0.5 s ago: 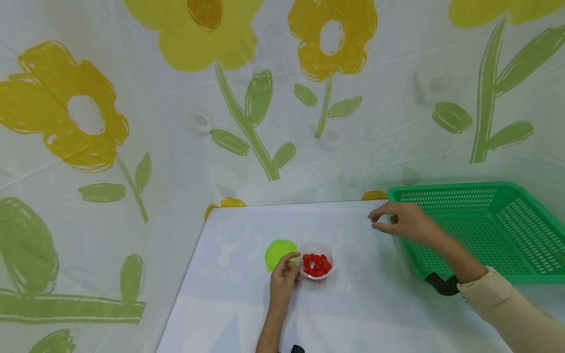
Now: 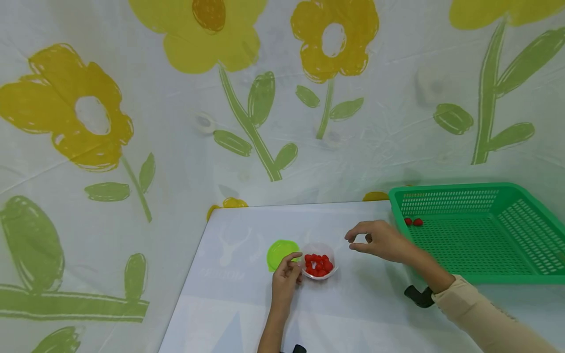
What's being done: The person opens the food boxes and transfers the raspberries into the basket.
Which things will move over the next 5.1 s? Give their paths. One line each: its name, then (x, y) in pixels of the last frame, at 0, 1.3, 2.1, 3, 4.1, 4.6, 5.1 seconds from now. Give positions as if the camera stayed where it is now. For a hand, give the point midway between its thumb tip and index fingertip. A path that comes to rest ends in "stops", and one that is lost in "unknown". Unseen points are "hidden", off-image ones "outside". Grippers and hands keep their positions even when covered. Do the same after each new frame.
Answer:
red raspberry: hidden hidden (327, 266) (338, 249) (390, 215) (413, 207) (422, 207)
right hand: (348, 246) (326, 263) (324, 269) (336, 250) (392, 217) (413, 206) (422, 205)

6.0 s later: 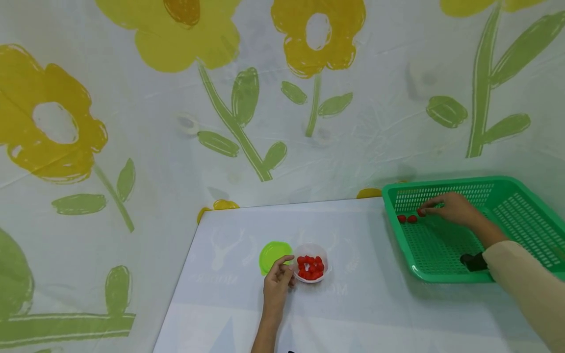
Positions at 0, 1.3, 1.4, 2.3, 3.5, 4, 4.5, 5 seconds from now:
right hand: (420, 212) (420, 209) (419, 208) (377, 218) (322, 255) (310, 260) (302, 261) (300, 263)

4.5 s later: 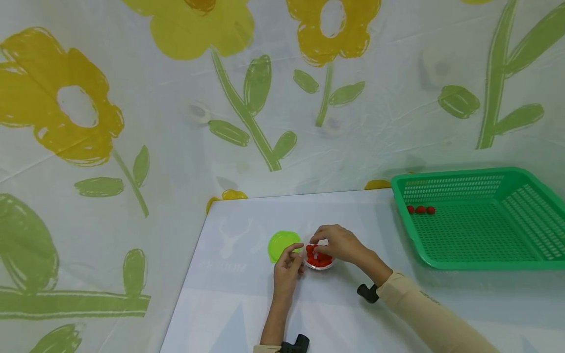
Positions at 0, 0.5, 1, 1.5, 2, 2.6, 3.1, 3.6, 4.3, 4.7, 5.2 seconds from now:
red raspberry: hidden (311, 248) (313, 248) (317, 246) (335, 234) (381, 207) (416, 190) (433, 184) (439, 184) (444, 190) (443, 197)
right hand: (311, 250) (309, 252) (309, 253) (316, 250) (335, 240) (379, 212) (413, 192) (430, 185) (439, 186) (444, 192) (443, 200)

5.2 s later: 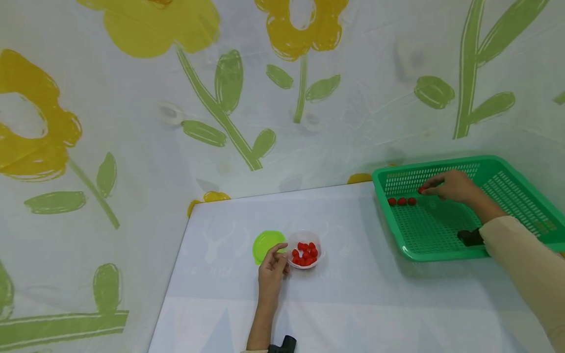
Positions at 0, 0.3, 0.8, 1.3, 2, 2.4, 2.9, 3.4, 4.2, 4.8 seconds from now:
red raspberry: (421, 190) (421, 194) (421, 198) stops
right hand: (423, 192) (421, 196) (421, 199) (423, 193) (407, 194) (375, 214) (352, 239) (346, 244) (327, 247) (308, 251)

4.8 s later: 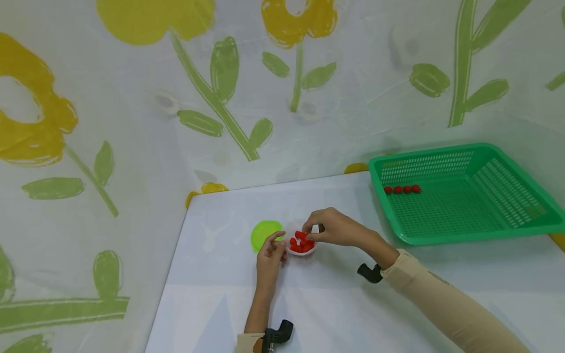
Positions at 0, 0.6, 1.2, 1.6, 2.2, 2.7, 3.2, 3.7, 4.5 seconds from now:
red raspberry: hidden hidden (293, 248) (293, 246) (294, 242) (318, 223) (357, 203) (387, 181) (418, 173)
right hand: (304, 239) (296, 245) (291, 250) (292, 252) (296, 243) (319, 226) (358, 205) (389, 183) (419, 172)

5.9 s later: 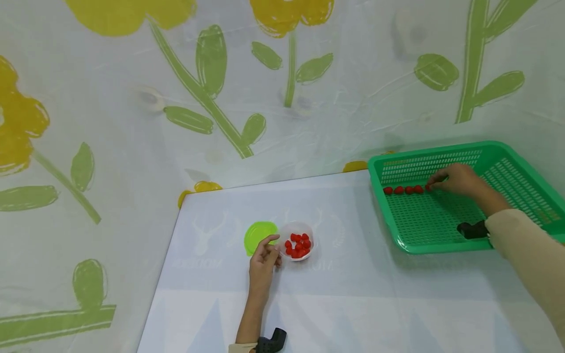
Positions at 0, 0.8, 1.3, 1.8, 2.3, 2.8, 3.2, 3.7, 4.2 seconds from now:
right hand: (431, 186) (428, 178) (413, 173) (380, 187) (339, 217) (313, 240) (304, 247) (300, 252) (299, 254)

